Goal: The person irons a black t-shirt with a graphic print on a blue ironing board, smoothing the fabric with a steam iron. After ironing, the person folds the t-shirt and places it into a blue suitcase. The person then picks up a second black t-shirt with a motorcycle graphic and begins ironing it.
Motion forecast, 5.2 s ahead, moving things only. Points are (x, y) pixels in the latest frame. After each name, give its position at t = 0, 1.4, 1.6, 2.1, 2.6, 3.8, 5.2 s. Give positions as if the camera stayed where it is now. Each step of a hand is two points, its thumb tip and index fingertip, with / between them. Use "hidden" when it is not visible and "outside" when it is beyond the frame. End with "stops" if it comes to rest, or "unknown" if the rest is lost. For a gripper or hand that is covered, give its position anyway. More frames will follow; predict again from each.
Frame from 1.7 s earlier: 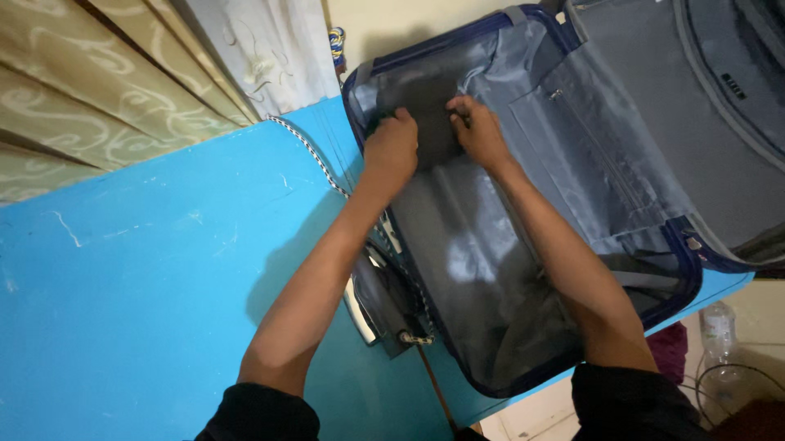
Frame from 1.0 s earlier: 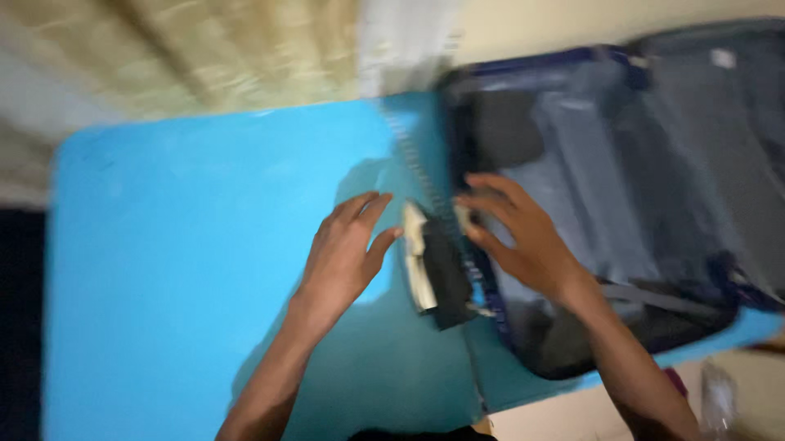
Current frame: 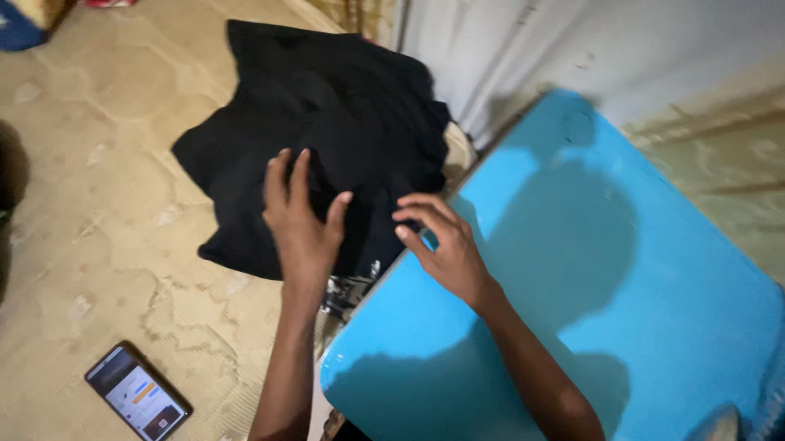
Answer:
black t-shirt with motorcycle graphic: (331, 147) (413, 197) (411, 203) (560, 216) (601, 209) (626, 257) (520, 241)
left hand: (349, 192)/(306, 153) (333, 191)/(323, 182) (361, 182)/(354, 165) (539, 195)/(546, 185) (575, 247)/(576, 240) (578, 388)/(626, 367) (606, 348)/(612, 309)
right hand: (400, 230)/(400, 216) (458, 138)/(417, 136) (513, 166)/(467, 162) (655, 213)/(638, 186) (762, 231)/(715, 229) (752, 239)/(691, 215) (601, 222)/(614, 188)

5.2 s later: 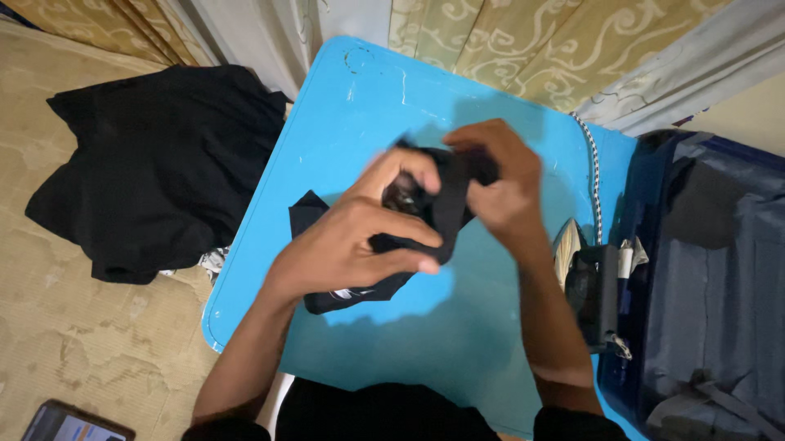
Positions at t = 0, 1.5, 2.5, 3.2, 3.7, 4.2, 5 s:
black t-shirt with motorcycle graphic: (423, 208) (403, 157) (481, 148) (484, 155) (478, 163) (461, 172) (447, 140)
left hand: (435, 278)/(438, 242) (435, 109)/(431, 38) (338, 82)/(325, 70) (293, 75)/(299, 50) (231, 61)/(264, 6) (255, 22)/outside (194, 88)/(263, 52)
right hand: (454, 170)/(454, 135) (396, 205)/(441, 150) (722, 143)/(718, 113) outside (770, 197)/outside (747, 166)/(774, 141) (752, 227)/(746, 206)

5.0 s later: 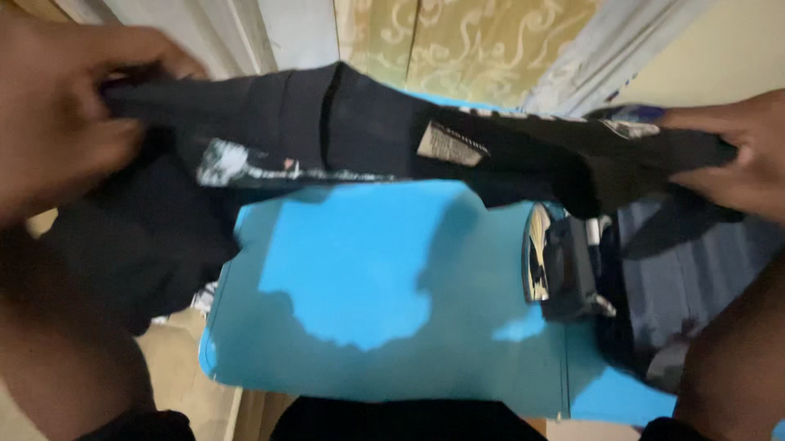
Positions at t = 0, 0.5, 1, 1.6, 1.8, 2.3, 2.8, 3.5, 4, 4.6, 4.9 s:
black t-shirt with motorcycle graphic: (392, 147) (367, 272) (382, 267) (382, 250) (382, 243) (382, 237) (378, 241) (378, 241) (389, 244) (398, 249) (402, 256)
left hand: (134, 123)/(191, 84) (206, 190)/(221, 168) (310, 180)/(306, 172) (309, 124)/(299, 112) (313, 108)/(305, 97) (357, 116)/(349, 95) (348, 111)/(333, 81) (327, 166)/(320, 143) (303, 288)/(269, 271) (307, 338)/(293, 273) (295, 337)/(299, 283)
right hand: (654, 170)/(647, 153) (580, 242)/(584, 226) (460, 183)/(472, 178) (459, 138)/(471, 133) (470, 118)/(478, 113) (401, 127)/(396, 107) (452, 121)/(456, 109) (476, 141)/(488, 120) (461, 258)/(489, 220) (522, 308)/(518, 294) (540, 317)/(533, 303)

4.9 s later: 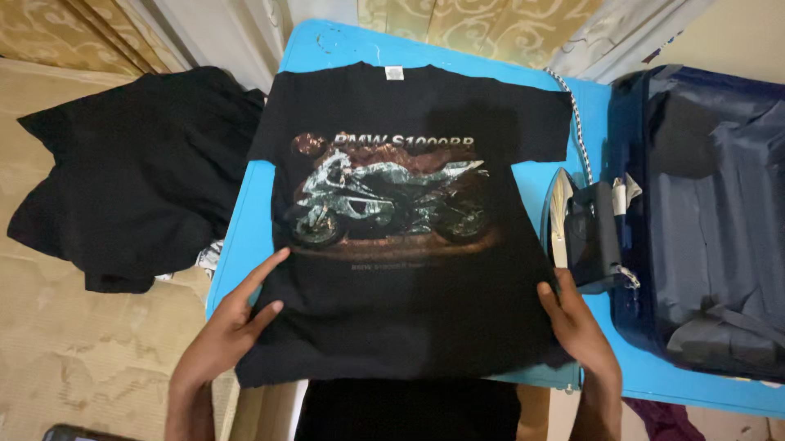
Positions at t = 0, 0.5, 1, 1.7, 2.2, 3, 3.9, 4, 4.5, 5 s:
black t-shirt with motorcycle graphic: (399, 220) (391, 223) (395, 204) stops
black and chrome clothes iron: (583, 235) (583, 235) (583, 235) (583, 235) (583, 235) (583, 235) (574, 221) (549, 210) (439, 159) (396, 175)
left hand: (286, 303)/(289, 250) (272, 311)/(276, 251) (317, 130)/(293, 99) (325, 104)/(305, 69) (346, 96)/(326, 62) (393, 143)/(387, 110) (429, 166)/(426, 133) (406, 164)/(398, 129) (338, 186)/(328, 154) (294, 188)/(302, 164)
right hand: (541, 285)/(535, 270) (516, 323)/(532, 299) (475, 129)/(482, 114) (520, 105)/(534, 86) (513, 103)/(536, 83) (441, 153)/(451, 120) (579, 202)/(607, 157) (555, 194)/(576, 147) (432, 146)/(438, 113) (387, 167)/(385, 134)

